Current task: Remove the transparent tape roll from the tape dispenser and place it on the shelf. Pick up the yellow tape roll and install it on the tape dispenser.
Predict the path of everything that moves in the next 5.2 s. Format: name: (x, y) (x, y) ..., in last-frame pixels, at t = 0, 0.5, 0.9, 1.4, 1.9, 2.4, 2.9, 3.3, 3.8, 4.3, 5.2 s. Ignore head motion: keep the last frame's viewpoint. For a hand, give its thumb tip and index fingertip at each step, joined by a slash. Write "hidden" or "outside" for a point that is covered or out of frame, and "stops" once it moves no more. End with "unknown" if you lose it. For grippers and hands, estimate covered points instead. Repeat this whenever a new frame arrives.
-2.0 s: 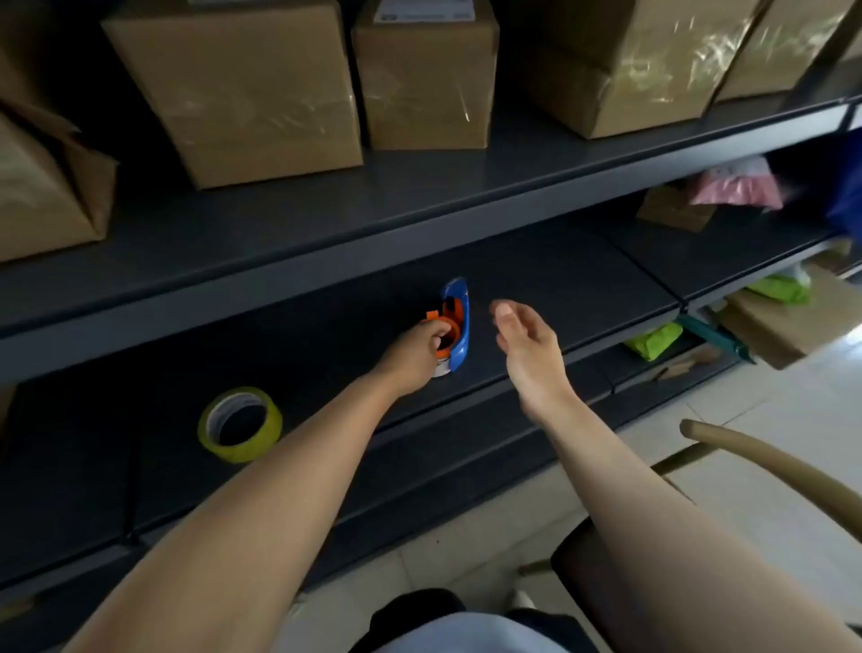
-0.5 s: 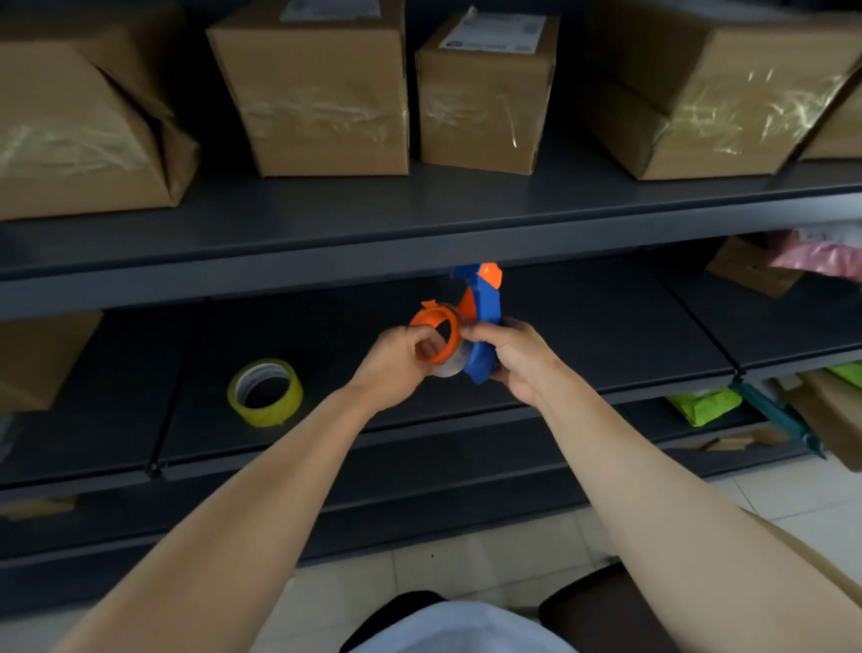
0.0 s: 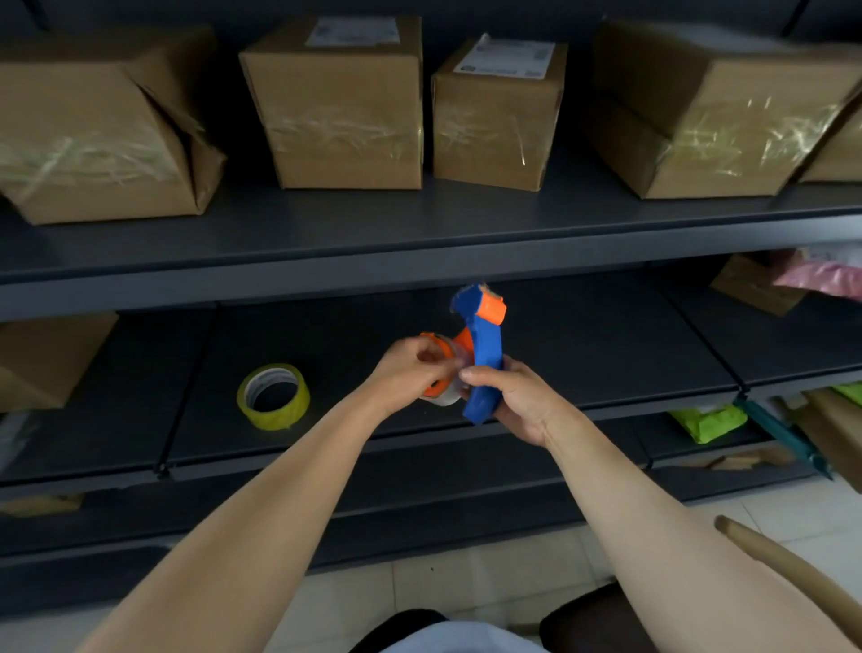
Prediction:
blue and orange tape dispenser: (478, 353) (467, 361) (476, 365) (507, 366) (531, 368) (559, 376) (511, 365) (430, 373) (398, 370) (401, 363) (429, 357)
transparent tape roll with white core: (443, 377) (439, 364) (443, 375) (422, 354) (423, 373) (454, 365) (460, 363) (460, 363) (460, 363) (460, 363) hidden
yellow tape roll: (273, 396) (273, 396) (273, 396) (273, 396) (273, 396) (273, 396) (273, 396) (273, 396) (272, 394) (274, 394) (323, 396)
left hand: (466, 365)/(457, 361) (446, 361)/(451, 368) (453, 361)/(454, 368) (423, 366)/(416, 354) (416, 388)/(429, 381) (446, 379)/(449, 370) (422, 341)/(430, 336) (339, 389)/(347, 379) (276, 409)/(275, 392) (264, 426)/(280, 395) (325, 382)/(329, 361)
right hand: (458, 377)/(457, 363) (438, 396)/(450, 365) (449, 401)/(466, 364) (479, 391)/(492, 367) (509, 387)/(520, 373) (540, 395)/(545, 376) (496, 395)/(498, 373) (416, 402)/(420, 378) (384, 396)/(389, 373) (385, 388)/(390, 361) (412, 378)/(423, 357)

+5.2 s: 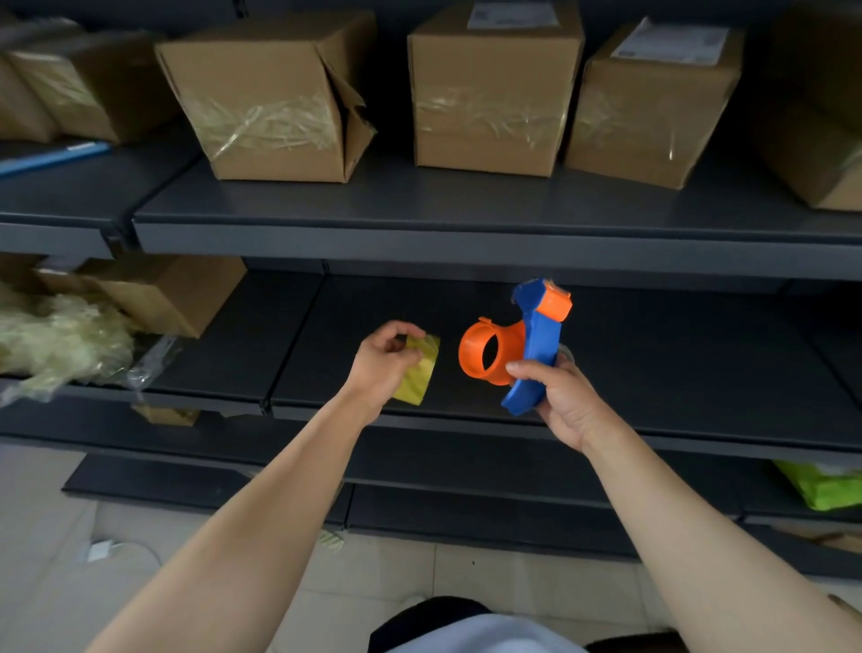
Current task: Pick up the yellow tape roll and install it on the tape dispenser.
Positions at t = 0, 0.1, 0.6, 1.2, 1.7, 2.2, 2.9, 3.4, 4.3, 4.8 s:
blue and orange tape dispenser: (525, 347) (531, 350) (549, 354) (547, 351) (540, 351) (538, 345) (534, 341) (553, 348) (565, 374) (534, 387)
yellow tape roll: (415, 368) (422, 374) (448, 378) (465, 349) (475, 355) (483, 354) (481, 343) (499, 350) (539, 335) (525, 349)
left hand: (419, 355)/(427, 335) (427, 356)/(432, 336) (458, 359)/(458, 327) (469, 349)/(463, 325) (480, 341)/(461, 331) (489, 346)/(482, 336) (498, 339)/(493, 336) (523, 348)/(493, 341) (523, 365)/(542, 343) (522, 338)/(522, 340)
right hand: (505, 366)/(518, 347) (509, 368)/(521, 348) (527, 373)/(536, 347) (521, 370)/(535, 347) (511, 374)/(523, 354) (503, 373)/(523, 342) (501, 378)/(512, 346) (520, 380)/(524, 348) (537, 425)/(534, 381) (530, 436)/(512, 390)

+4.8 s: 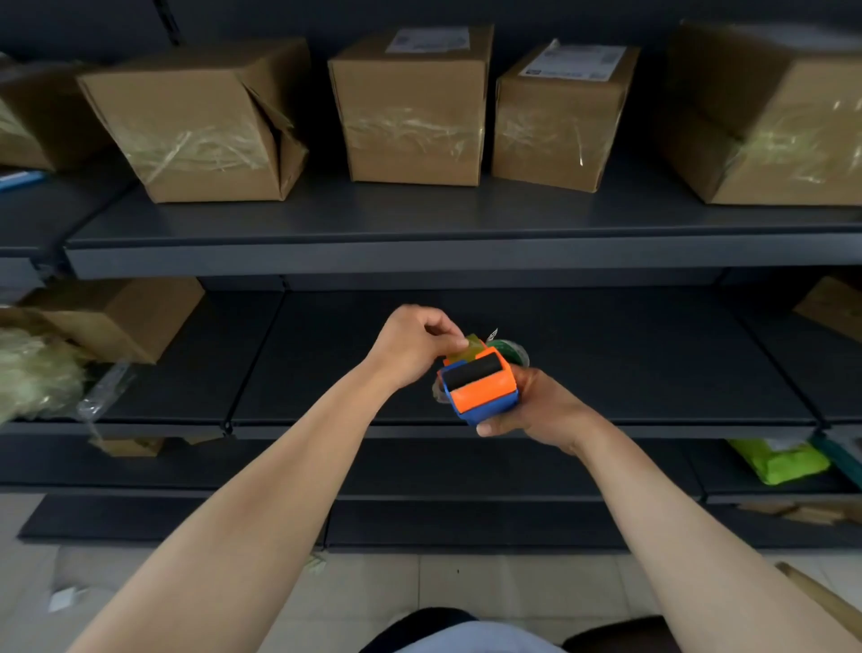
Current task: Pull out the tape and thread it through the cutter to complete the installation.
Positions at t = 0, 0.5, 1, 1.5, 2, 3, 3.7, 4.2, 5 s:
blue and orange tape dispenser: (481, 385) (477, 394) (479, 385) (485, 384) (497, 386) (499, 395) (493, 386) (496, 391) (483, 386)
left hand: (466, 339)/(466, 341) (462, 354)/(464, 365) (459, 340)/(462, 349) (460, 332)/(461, 338) (450, 329)/(455, 336) (454, 330)/(438, 342) (446, 313)/(449, 327) (448, 310)/(448, 323) (408, 301)/(409, 318)
right hand: (479, 433)/(461, 390) (481, 437)/(468, 403) (487, 425)/(475, 395) (488, 418)/(478, 397) (501, 419)/(490, 400) (509, 425)/(503, 401) (501, 419)/(501, 403) (502, 421)/(501, 411) (489, 415)/(489, 407)

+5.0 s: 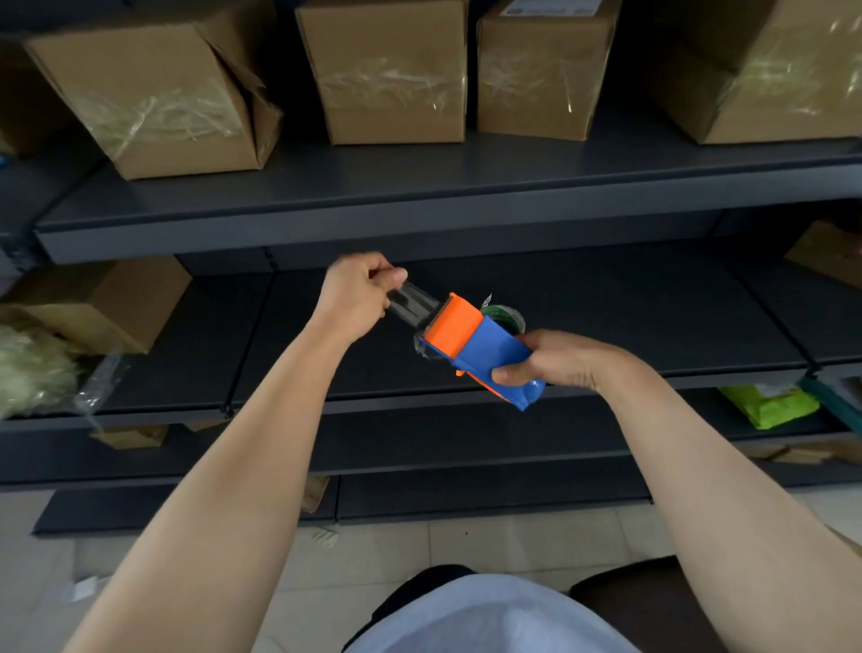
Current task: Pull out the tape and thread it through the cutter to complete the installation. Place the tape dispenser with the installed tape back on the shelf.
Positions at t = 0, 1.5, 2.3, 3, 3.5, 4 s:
blue and orange tape dispenser: (481, 349) (468, 334) (464, 327) (551, 304) (607, 324) (595, 325)
yellow tape roll: hidden hidden hidden (592, 292) (649, 319) (633, 311)
left hand: (400, 268)/(402, 285) (436, 412)/(442, 351) (426, 357)/(445, 330) (433, 329)/(449, 306) (504, 310)/(514, 294) (511, 314)/(518, 299)
right hand: (488, 377)/(489, 370) (456, 350)/(460, 355) (456, 344)/(456, 343) (545, 329)/(559, 326) (602, 352)/(612, 347) (606, 346)/(610, 337)

